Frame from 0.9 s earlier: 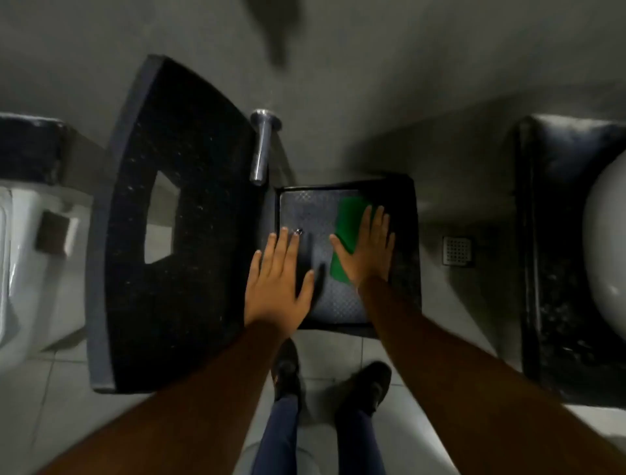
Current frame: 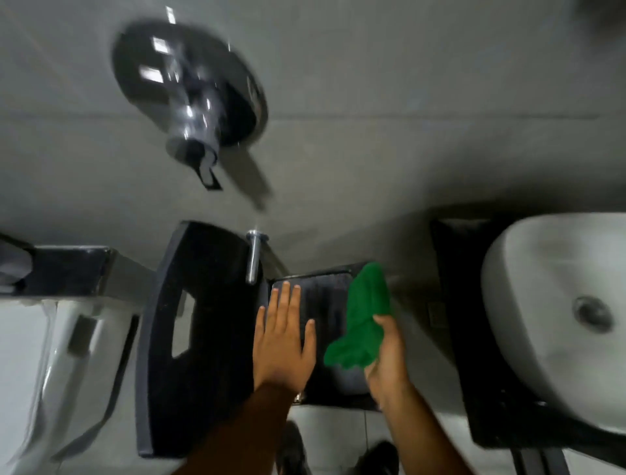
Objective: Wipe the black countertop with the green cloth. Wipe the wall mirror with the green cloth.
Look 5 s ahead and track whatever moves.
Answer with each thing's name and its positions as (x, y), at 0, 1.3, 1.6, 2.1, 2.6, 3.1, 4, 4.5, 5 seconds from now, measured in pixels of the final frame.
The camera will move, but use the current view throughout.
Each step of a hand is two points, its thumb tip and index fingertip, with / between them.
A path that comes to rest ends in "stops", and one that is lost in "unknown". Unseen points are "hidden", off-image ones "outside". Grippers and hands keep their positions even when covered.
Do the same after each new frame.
green cloth: (363, 317) hidden hidden hidden hidden outside outside outside hidden

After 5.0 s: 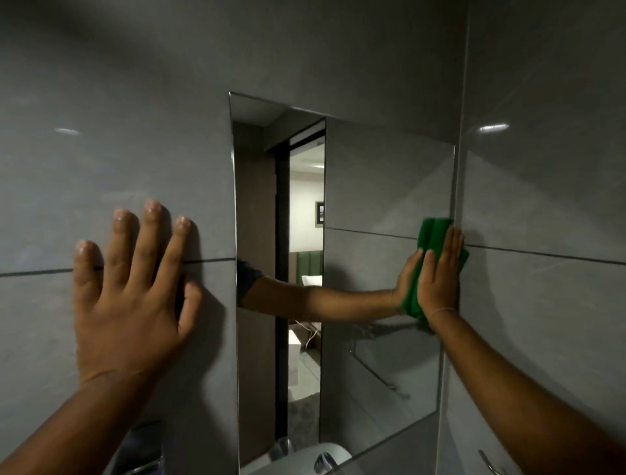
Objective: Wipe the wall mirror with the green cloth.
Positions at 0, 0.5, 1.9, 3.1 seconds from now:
green cloth: (433, 266) (433, 172) (229, 129) outside
left hand: (189, 284)/(170, 220) (189, 284)/(170, 219) (182, 284)/(166, 221) outside
right hand: (434, 244)/(454, 224) (434, 141)/(453, 123) (212, 108)/(229, 55) outside

